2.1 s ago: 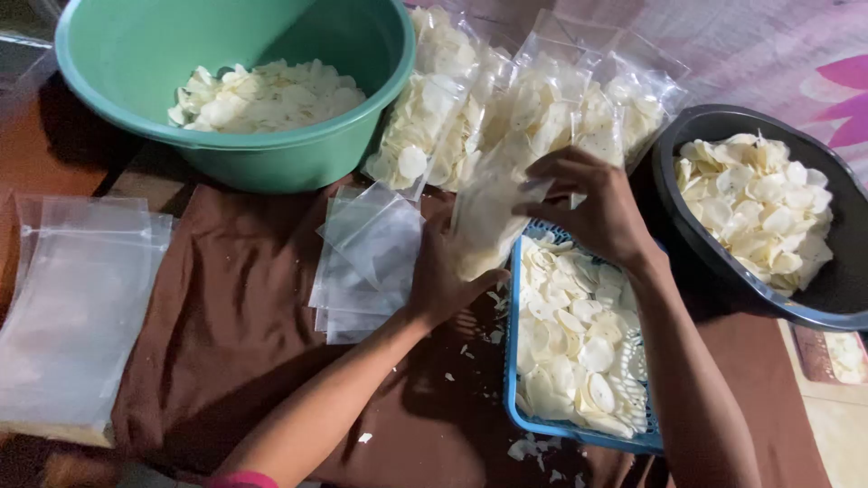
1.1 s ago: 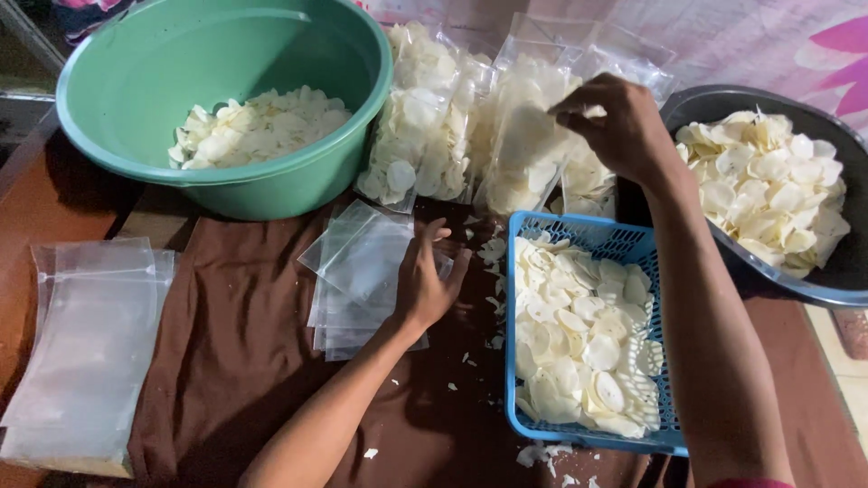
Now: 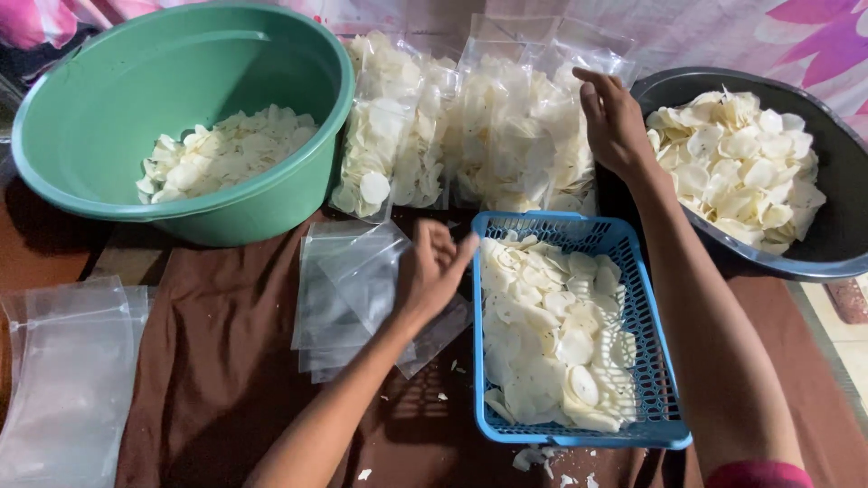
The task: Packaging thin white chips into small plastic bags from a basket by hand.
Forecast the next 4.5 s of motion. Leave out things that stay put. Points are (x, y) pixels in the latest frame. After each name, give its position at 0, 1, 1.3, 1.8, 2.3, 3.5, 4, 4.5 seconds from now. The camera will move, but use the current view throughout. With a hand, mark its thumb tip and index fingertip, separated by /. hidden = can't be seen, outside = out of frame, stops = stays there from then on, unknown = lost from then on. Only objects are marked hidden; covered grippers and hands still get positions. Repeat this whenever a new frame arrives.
clear zip pouch: (393, 291) (393, 291) (393, 291) (414, 278) (446, 220) (443, 183) (442, 188) (522, 187)
left hand: (474, 243)/(448, 241) (532, 204)/(488, 172) (403, 261)/(354, 247) (376, 280)/(363, 246) (387, 205)/(368, 183) (460, 215)/(458, 236) (481, 227)/(470, 240) (556, 304)/(546, 307)
right hand: (585, 88)/(576, 73) (603, 122)/(617, 93) (585, 158)/(597, 131) (457, 246)/(452, 174) (506, 200)/(501, 203) (500, 219)/(479, 199) (492, 237)/(464, 220) (535, 176)/(531, 140)

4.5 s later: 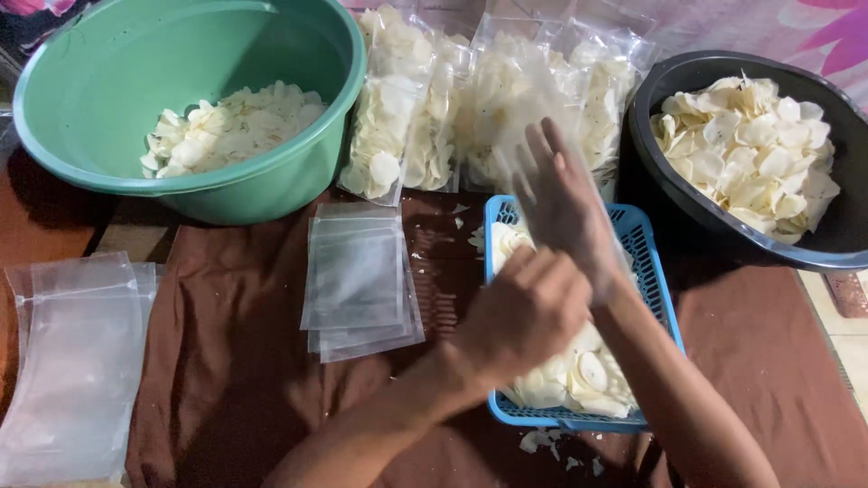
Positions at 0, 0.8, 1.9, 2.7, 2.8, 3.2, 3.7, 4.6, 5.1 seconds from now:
clear zip pouch: (549, 169) (550, 240) (456, 179) (463, 221) (469, 232) (466, 225) (471, 230) (475, 226) (475, 233)
left hand: (576, 291)/(565, 294) (506, 261)/(505, 200) (462, 250)/(430, 179) (472, 275)/(439, 216) (469, 277)/(440, 220) (470, 273)/(440, 216) (474, 267)/(430, 216) (477, 268)/(448, 230) (473, 276)/(445, 226)
right hand: (560, 159)/(554, 121) (595, 248)/(542, 248) (567, 295)/(596, 213) (531, 235)/(535, 217) (538, 227)/(538, 220) (530, 259)/(531, 243) (536, 215)/(551, 227) (497, 285)/(523, 159) (537, 266)/(539, 259)

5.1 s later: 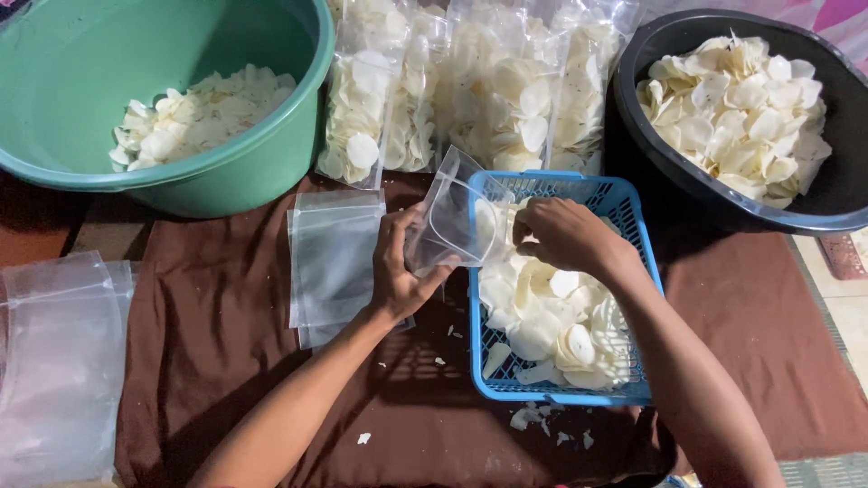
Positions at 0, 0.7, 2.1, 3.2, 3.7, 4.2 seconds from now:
right hand: (523, 247)/(526, 240) (526, 168)/(528, 165) (511, 248)/(519, 236) (516, 188)/(514, 186) (520, 228)/(522, 226) (527, 171)/(534, 202)

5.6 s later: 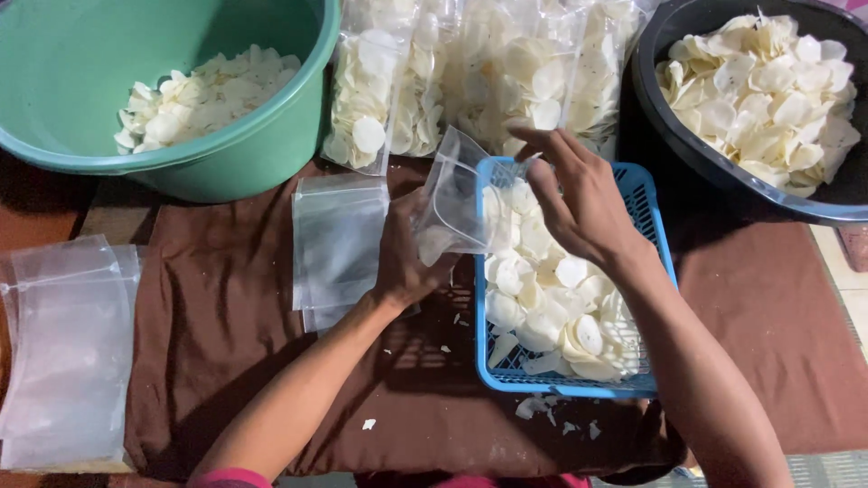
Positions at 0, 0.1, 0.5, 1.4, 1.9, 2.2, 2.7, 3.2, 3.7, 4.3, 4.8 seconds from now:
clear zip pouch: (458, 201) (460, 198) (457, 197) (438, 260) (442, 206) (445, 202) (454, 199) stops
right hand: (530, 171)/(513, 133) (512, 172)/(517, 147) (523, 214)/(527, 198) (536, 161)/(548, 172) (503, 288)/(486, 221) (525, 216)/(524, 186) (516, 208)/(512, 194) (521, 215)/(524, 212) (530, 156)/(528, 162) (517, 213)/(520, 188) (518, 174)/(512, 123)

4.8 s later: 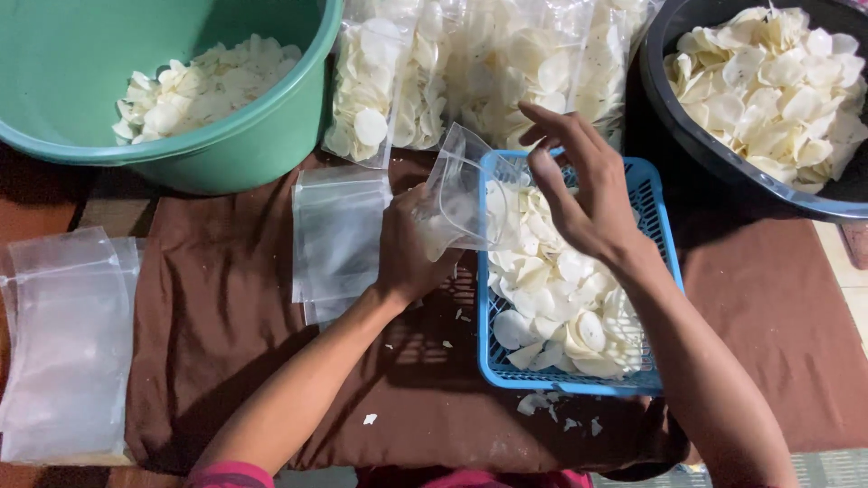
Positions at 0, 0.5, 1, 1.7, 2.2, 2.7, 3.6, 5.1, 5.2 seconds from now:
clear zip pouch: (464, 195) (466, 196) (466, 198) (467, 196) (463, 197) (417, 238) (458, 193) stops
right hand: (528, 164)/(522, 112) (552, 211)/(549, 192) (531, 178)/(529, 169) (518, 199)/(525, 194) (541, 151)/(542, 153) (547, 149)/(537, 144) (574, 196)/(581, 196) (537, 206)/(540, 200) (539, 192)/(544, 198)

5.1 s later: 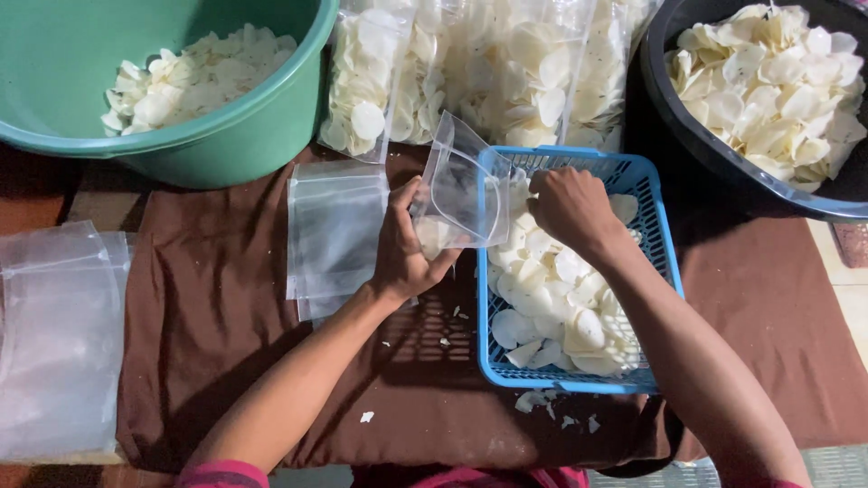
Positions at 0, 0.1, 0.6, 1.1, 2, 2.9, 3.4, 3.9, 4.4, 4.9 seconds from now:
clear zip pouch: (461, 190) (462, 189) (466, 191) (462, 191) (456, 187) (461, 201) (461, 201) (465, 200) stops
right hand: (537, 201)/(540, 196) (540, 187)/(544, 193) (522, 170)/(523, 170) (534, 225)/(532, 215) (545, 154)/(530, 139) (526, 184)/(534, 188) (501, 185)/(504, 182) (497, 249)/(513, 227) (516, 188)/(521, 151) (505, 205)/(505, 139)

